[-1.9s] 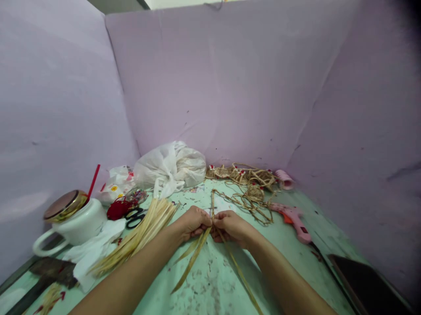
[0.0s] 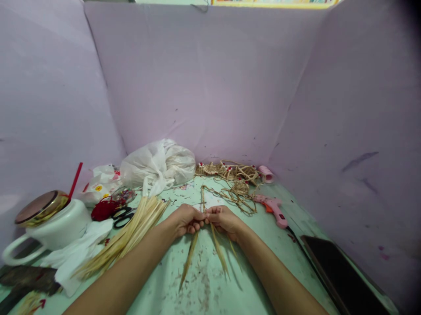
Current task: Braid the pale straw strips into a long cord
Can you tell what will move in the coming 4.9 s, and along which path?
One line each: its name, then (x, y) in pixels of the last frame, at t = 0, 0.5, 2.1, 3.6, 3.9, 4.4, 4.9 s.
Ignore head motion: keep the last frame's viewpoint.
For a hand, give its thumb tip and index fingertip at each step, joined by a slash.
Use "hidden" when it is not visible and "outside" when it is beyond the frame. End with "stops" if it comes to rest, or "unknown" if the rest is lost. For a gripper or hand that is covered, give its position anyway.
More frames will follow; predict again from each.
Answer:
left hand: (206, 218)/(206, 222) (204, 220)/(201, 223) (206, 226)/(204, 230) (201, 221)/(196, 222) (201, 219)/(193, 220) (198, 224)/(195, 228) (209, 236)/(208, 237)
right hand: (204, 217)/(206, 220) (212, 221)/(210, 225) (205, 221)/(206, 222) (199, 229)/(201, 231) (205, 211)/(203, 216) (203, 223)/(206, 226) (204, 225)/(204, 225)

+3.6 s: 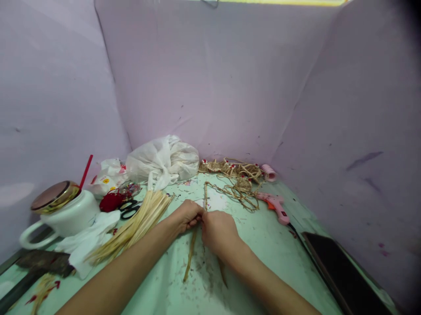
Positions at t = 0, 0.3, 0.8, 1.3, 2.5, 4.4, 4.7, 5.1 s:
left hand: (205, 215)/(200, 216) (205, 212)/(198, 213) (202, 217)/(199, 221) (213, 229)/(212, 230) (206, 216)/(199, 218) unknown
right hand: (203, 222)/(205, 223) (210, 205)/(207, 210) (207, 217)/(210, 220) (208, 218)/(208, 218) (209, 223)/(209, 228) (207, 219)/(208, 219) (207, 217)/(209, 220) (207, 221)/(207, 220)

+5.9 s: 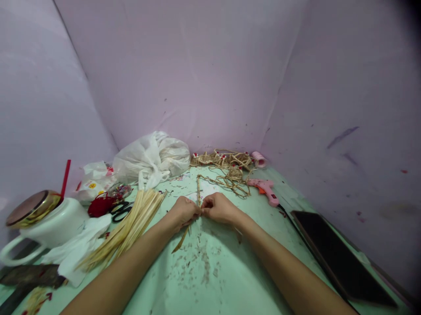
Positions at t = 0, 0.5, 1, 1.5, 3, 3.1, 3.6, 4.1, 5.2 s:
left hand: (200, 213)/(196, 214) (199, 212)/(194, 213) (197, 215)/(195, 218) (202, 228)/(203, 225) (203, 216)/(198, 217) unknown
right hand: (205, 213)/(203, 214) (201, 213)/(203, 218) (202, 213)/(203, 214) (201, 215)/(203, 213) (204, 217)/(205, 222) (200, 219)/(202, 220) (205, 206)/(206, 210) (199, 217)/(195, 215) (200, 213)/(203, 220)

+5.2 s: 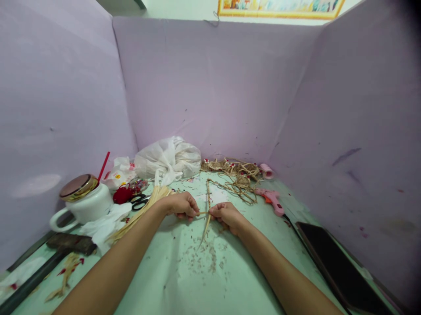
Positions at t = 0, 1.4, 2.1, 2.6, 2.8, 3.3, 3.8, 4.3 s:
long pale straw strip: hidden (163, 216) (181, 229) (176, 228) (177, 227) (178, 231) (176, 232) (175, 251)
left hand: (195, 215)/(198, 215) (179, 179)/(173, 186) (202, 215)/(201, 214) (200, 214)/(200, 214) (200, 214)/(199, 214) (204, 215)/(203, 218) (199, 212)/(202, 213) (207, 214)/(207, 213)

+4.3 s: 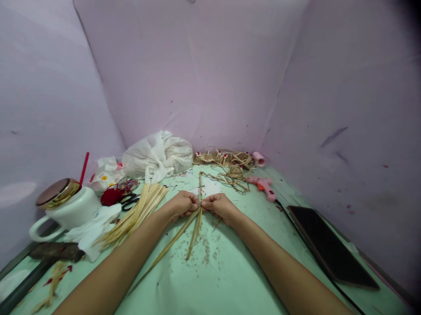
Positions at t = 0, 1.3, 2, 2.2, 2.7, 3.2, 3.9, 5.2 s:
long pale straw strip: (168, 248) (170, 254) (176, 252) (187, 253) (180, 202) (182, 252) (179, 250) (231, 255)
left hand: (199, 208)/(199, 207) (199, 205)/(199, 208) (198, 203)/(198, 205) (194, 193)/(192, 197) unknown

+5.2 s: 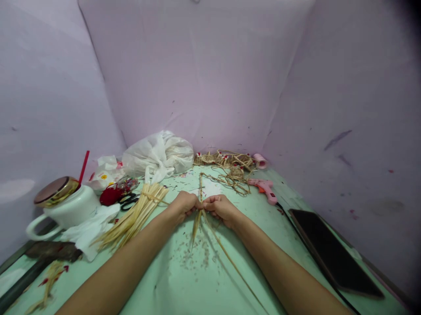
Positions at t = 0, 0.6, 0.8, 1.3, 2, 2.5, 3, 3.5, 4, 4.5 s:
long pale straw strip: (230, 258) (237, 250) (234, 242) (232, 238) (229, 246) (232, 239) hidden hidden hidden hidden
thin split straw sliver: (151, 198) (151, 198) (151, 198) (151, 198) (151, 198) (151, 198) (151, 198) (151, 198) (177, 208) (173, 227)
left hand: (202, 207)/(197, 206) (206, 209)/(203, 207) (205, 209)/(201, 210) (202, 208)/(203, 211) (202, 209)/(196, 207) (201, 208)/(197, 209) (200, 210)/(198, 211) (186, 201)/(186, 203) (173, 203)/(178, 202) (193, 208)/(194, 211)
right hand: (204, 207)/(204, 207) (204, 205)/(206, 207) (203, 205)/(206, 208) (204, 207)/(204, 211) (206, 214)/(204, 216) (203, 211)/(204, 215) (202, 207)/(203, 212) stops

